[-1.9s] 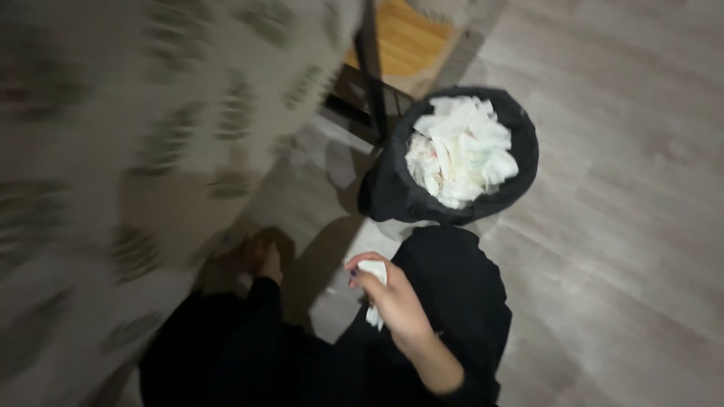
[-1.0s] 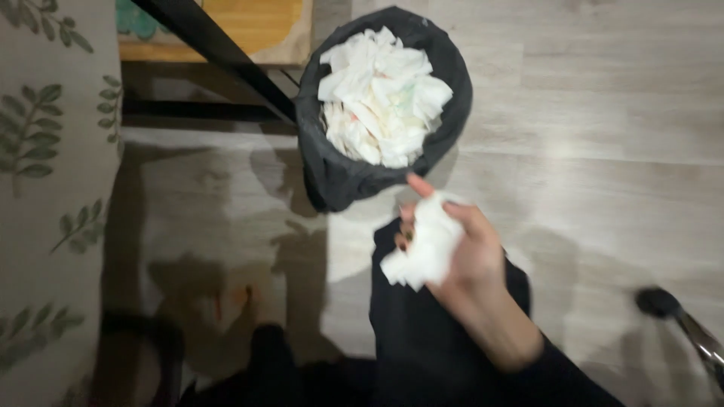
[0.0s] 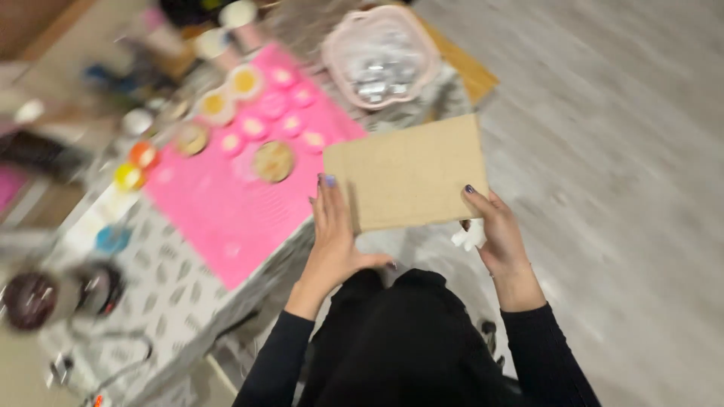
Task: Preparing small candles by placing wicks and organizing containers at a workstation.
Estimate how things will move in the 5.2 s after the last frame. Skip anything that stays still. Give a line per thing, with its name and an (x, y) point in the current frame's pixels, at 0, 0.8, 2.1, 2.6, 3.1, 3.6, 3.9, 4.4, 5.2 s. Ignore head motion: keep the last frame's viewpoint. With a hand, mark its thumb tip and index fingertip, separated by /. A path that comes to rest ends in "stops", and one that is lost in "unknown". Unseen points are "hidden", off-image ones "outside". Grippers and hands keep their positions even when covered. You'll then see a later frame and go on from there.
white tissue: (469, 235) hidden (369, 160) stops
brown cardboard sheet: (407, 173) (334, 186) (309, 172) (290, 157) (303, 154) stops
clear plastic bag of tealight cups: (381, 57) (381, 57) (381, 57) (572, 22) (576, 19) (470, 4) (410, 88) (398, 77) outside
pink plastic basket: (381, 57) (381, 57) (381, 57) (381, 57) (381, 57) (381, 57) (381, 57) (381, 57) (639, 32)
left hand: (377, 250)/(342, 186) (281, 209)/(289, 207) (270, 201)/(260, 192) (311, 175)/(287, 155) (475, 25)/outside (488, 2)/outside (368, 105)/(367, 103) (407, 103)/(372, 72) outside/(443, 3)
right hand: (465, 192)/(456, 187) (371, 174)/(372, 178) (362, 173)/(365, 150) (555, 47)/(566, 32) (618, 1)/outside (495, 3)/outside (443, 63)/(441, 66) (419, 87)/(422, 87) outside

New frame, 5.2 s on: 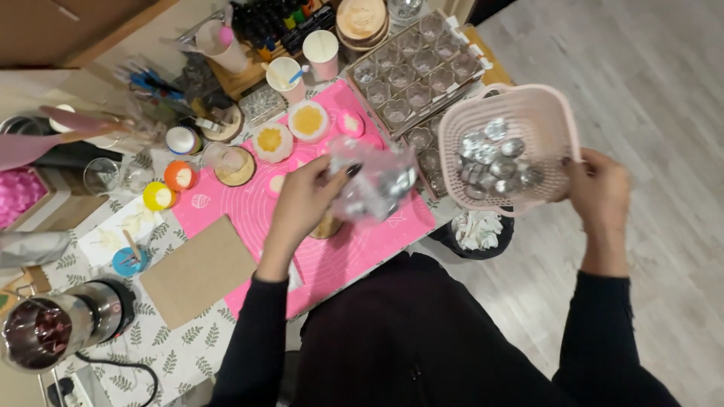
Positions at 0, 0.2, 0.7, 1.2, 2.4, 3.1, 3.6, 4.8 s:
clear plastic bag of tealight cups: (373, 183) (434, 126) (434, 134) (433, 143) hidden hidden hidden hidden
pink plastic basket: (508, 148) (598, 127) (487, 133) (329, 205) (209, 313) (199, 324) (202, 320) (211, 293)
clear tealight cup: hidden hidden hidden (304, 193) (180, 250) (218, 230) (217, 234) hidden
left hand: (345, 175)/(338, 170) (401, 135)/(404, 127) (404, 143)/(395, 122) (267, 237)/(280, 218) (129, 342)/(148, 316) (119, 356)/(144, 332) (123, 352)/(148, 328) (135, 338)/(164, 319)
right hand: (570, 164)/(571, 154) (653, 174)/(652, 162) (558, 162)/(554, 149) (326, 206)/(297, 173) (200, 254)/(195, 228) (231, 232)/(228, 213) (228, 232)/(221, 221) (195, 331)/(190, 312)

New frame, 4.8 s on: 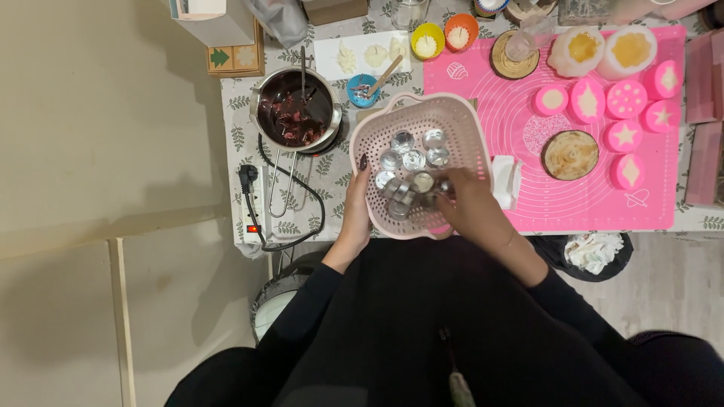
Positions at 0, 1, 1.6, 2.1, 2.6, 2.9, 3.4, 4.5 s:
pink plastic basket: (420, 166) (428, 174) (417, 168) (415, 170) (403, 178) (399, 176) (392, 191) (399, 179)
silver tealight cup: hidden hidden hidden hidden hidden (409, 158) (433, 121) (434, 112)
left hand: (362, 170)/(377, 166) (375, 171)/(383, 157) (363, 167)/(375, 162) (363, 167)/(374, 163) (351, 179)/(367, 174) (349, 178)/(363, 173) (342, 190)/(356, 186) (352, 175)/(363, 170)
right hand: (437, 199)/(437, 178) (436, 168)/(439, 157) (425, 166)/(426, 162) (417, 169)/(423, 165) (406, 179)/(410, 174) (419, 157)/(421, 155) (440, 126)/(441, 129) (416, 174)/(419, 165)

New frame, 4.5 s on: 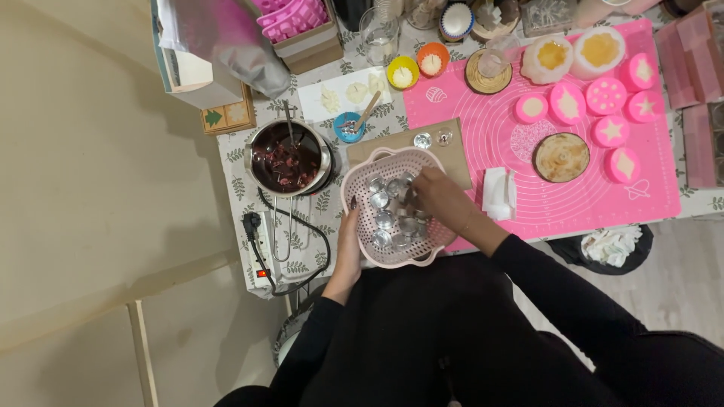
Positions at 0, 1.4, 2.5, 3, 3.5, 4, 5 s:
pink plastic basket: (399, 207) (381, 228) (381, 221) (397, 214) (385, 229) (379, 228) (389, 224)
silver tealight cup: hidden (413, 159) (405, 138) (407, 144) stops
silver tealight cup: hidden hidden hidden (395, 190) (389, 156) stops
left hand: (355, 209)/(364, 202) (337, 231)/(345, 226) (338, 222)/(344, 217) (355, 214)/(362, 206) (340, 234)/(352, 228) (335, 236)/(346, 229) (343, 228)/(356, 220)
right hand: (416, 200)/(417, 192) (417, 168)/(420, 165) (414, 145)/(415, 142) (403, 207)/(400, 194) (397, 147)/(400, 143) (395, 137)/(391, 133) (441, 170)/(456, 159)

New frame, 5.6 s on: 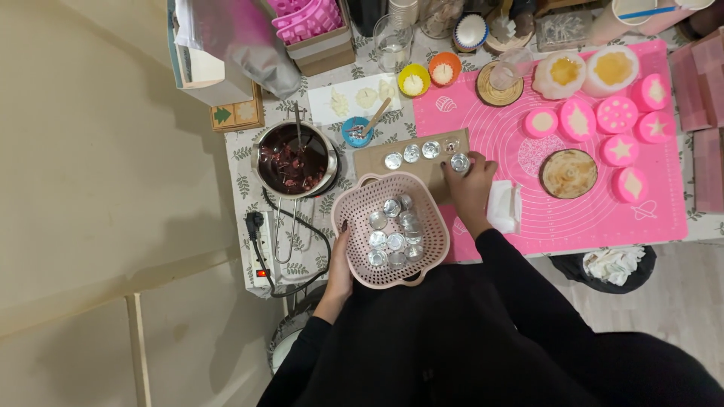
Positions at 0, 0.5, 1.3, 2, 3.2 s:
silver tealight cup: hidden hidden (425, 182) (438, 165) (437, 170)
left hand: (344, 230)/(357, 225) (347, 228)/(359, 221) (344, 237)/(356, 230) (337, 244)/(349, 234) (358, 251)/(352, 241)
right hand: (446, 166)/(470, 154) (445, 168)/(471, 152) (415, 193)/(418, 186) (415, 177)/(410, 176) (414, 209)/(411, 208)

